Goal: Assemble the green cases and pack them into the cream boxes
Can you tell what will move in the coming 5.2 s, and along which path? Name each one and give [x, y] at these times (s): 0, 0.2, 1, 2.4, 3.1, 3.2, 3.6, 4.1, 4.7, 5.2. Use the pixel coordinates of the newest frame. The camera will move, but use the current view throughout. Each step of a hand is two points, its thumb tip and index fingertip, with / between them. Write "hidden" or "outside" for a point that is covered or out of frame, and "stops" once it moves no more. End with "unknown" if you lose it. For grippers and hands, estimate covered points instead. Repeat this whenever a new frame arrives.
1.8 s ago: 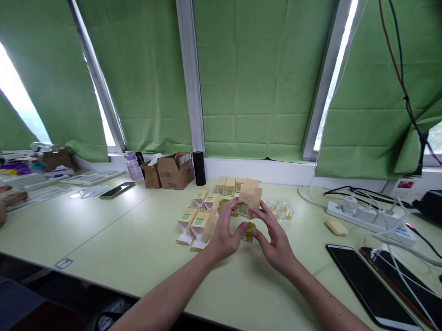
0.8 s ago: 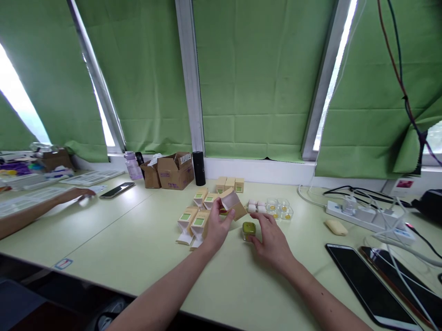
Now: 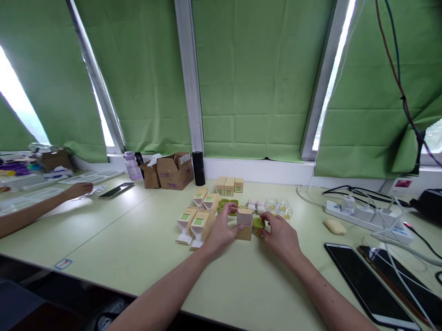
cream box with green label: [244, 225] [244, 226] [246, 230] [247, 234] stops
assembled case with green lid: [258, 225] [259, 225] [259, 225] [261, 211] [249, 225] [249, 225] [247, 227] [246, 229] stops
left hand: [242, 226]/[238, 208] [239, 218]/[239, 216] [233, 221]/[241, 207] [234, 227]/[244, 209] stops
right hand: [266, 230]/[262, 220] [266, 229]/[262, 220] [266, 231]/[260, 221] [262, 217]/[264, 206] [255, 233]/[250, 221] [254, 233]/[249, 222] [253, 224]/[247, 226] [252, 224]/[247, 228] [253, 225]/[247, 233] [263, 214]/[258, 216]

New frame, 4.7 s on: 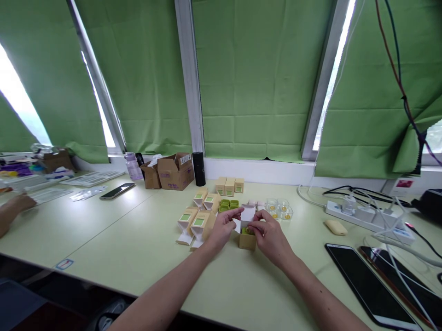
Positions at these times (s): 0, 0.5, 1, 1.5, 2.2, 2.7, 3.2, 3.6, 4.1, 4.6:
left hand: [235, 227]/[244, 209] [236, 226]/[244, 208] [238, 221]/[243, 208] [246, 224]/[245, 208] [247, 225]/[244, 209] [246, 226]/[244, 210] [245, 226]/[243, 211] [244, 226]/[244, 217] [247, 225]/[245, 222] [239, 226]/[244, 223]
right hand: [254, 226]/[247, 234] [263, 214]/[259, 216] [264, 218]/[263, 216] [265, 219]/[264, 214] [259, 226]/[258, 218] [252, 222]/[255, 217] [250, 223]/[253, 218] [250, 224]/[253, 220] [255, 222]/[255, 222] [255, 230]/[254, 231]

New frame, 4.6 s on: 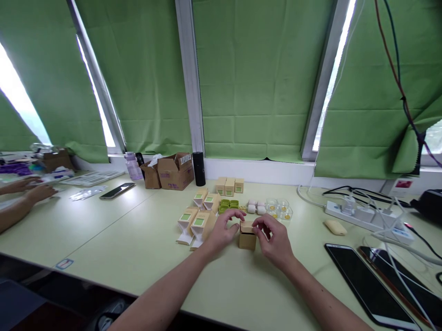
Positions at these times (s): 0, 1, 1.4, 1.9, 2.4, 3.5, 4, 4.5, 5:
left hand: [239, 226]/[244, 222] [240, 232]/[243, 234] [242, 231]/[242, 236] [244, 230]/[239, 238] [236, 216]/[240, 221] [235, 218]/[240, 221] [238, 220]/[238, 229] [234, 218]/[237, 225] [250, 235]/[255, 214]
right hand: [255, 229]/[254, 230] [257, 232]/[255, 236] [258, 234]/[256, 239] [258, 236]/[257, 242] [262, 239]/[256, 231] [264, 230]/[258, 222] [266, 225]/[261, 217] [269, 227]/[263, 221] [265, 230]/[262, 227]

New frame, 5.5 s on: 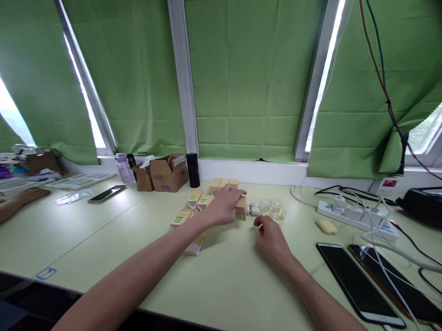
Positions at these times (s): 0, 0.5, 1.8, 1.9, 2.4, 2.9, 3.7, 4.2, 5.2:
cream box with green label: [240, 206] [236, 191] stops
green square case lid: hidden hidden [219, 210] [219, 210] [219, 210] [219, 210] [219, 210] [219, 210] [243, 221]
left hand: [239, 211]/[247, 197] [233, 191]/[240, 185] [241, 205]/[241, 196] [241, 204]/[241, 196] [244, 198]/[241, 194] [229, 194]/[232, 192] [223, 223]/[225, 225] [219, 221]/[224, 221] [235, 227]/[237, 234]
right hand: [268, 237]/[255, 228] [267, 240]/[254, 231] [256, 235]/[251, 237] [257, 235]/[251, 237] [256, 235]/[251, 237] [253, 236]/[249, 238] [262, 241]/[248, 235] [254, 235]/[246, 235] [249, 227]/[246, 213]

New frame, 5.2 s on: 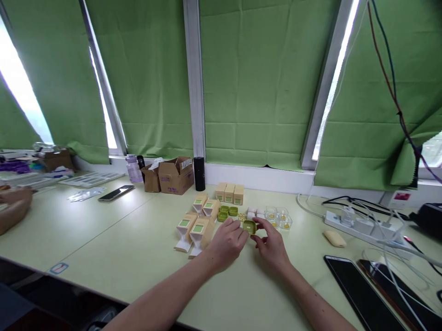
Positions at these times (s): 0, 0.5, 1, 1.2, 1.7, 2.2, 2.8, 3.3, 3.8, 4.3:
green square case lid: [249, 227] [251, 226] [248, 224] [247, 223] [246, 226] [250, 227] [245, 236] [235, 215] stops
left hand: [242, 234]/[243, 240] [242, 233]/[247, 217] [244, 231]/[245, 217] [243, 229]/[242, 217] [242, 221]/[241, 230] [240, 232]/[244, 215] [243, 247]/[257, 229] [237, 225]/[237, 207] stops
right hand: [255, 234]/[252, 219] [256, 233]/[254, 220] [253, 232]/[254, 216] [252, 234]/[253, 214] [252, 234]/[249, 219] [251, 233]/[252, 222] [248, 236]/[247, 233] [253, 226]/[249, 225] [248, 220]/[245, 221] [247, 238]/[243, 241]

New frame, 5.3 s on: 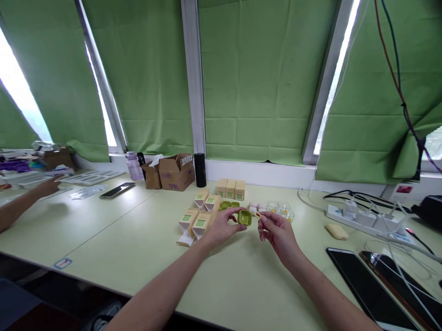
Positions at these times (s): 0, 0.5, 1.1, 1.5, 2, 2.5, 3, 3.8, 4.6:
green square case lid: [244, 218] [246, 218] [249, 223] [250, 224] [250, 225] [250, 226] [249, 224] stops
small gold pin: [258, 215] [257, 218] [253, 221] [252, 223] hidden hidden hidden hidden hidden
left hand: [246, 228]/[247, 210] [248, 230]/[247, 210] [251, 235]/[249, 216] [254, 238]/[251, 217] [254, 239]/[251, 218] [255, 241]/[253, 219] [253, 236]/[250, 216] [244, 218]/[245, 215] [247, 220]/[245, 224]
right hand: [261, 216]/[258, 216] [258, 219]/[255, 217] [259, 225]/[251, 222] [258, 225]/[253, 226] [257, 226]/[253, 227] [255, 226]/[252, 230] [259, 229]/[250, 222] [259, 226]/[254, 210] [256, 229]/[251, 215]

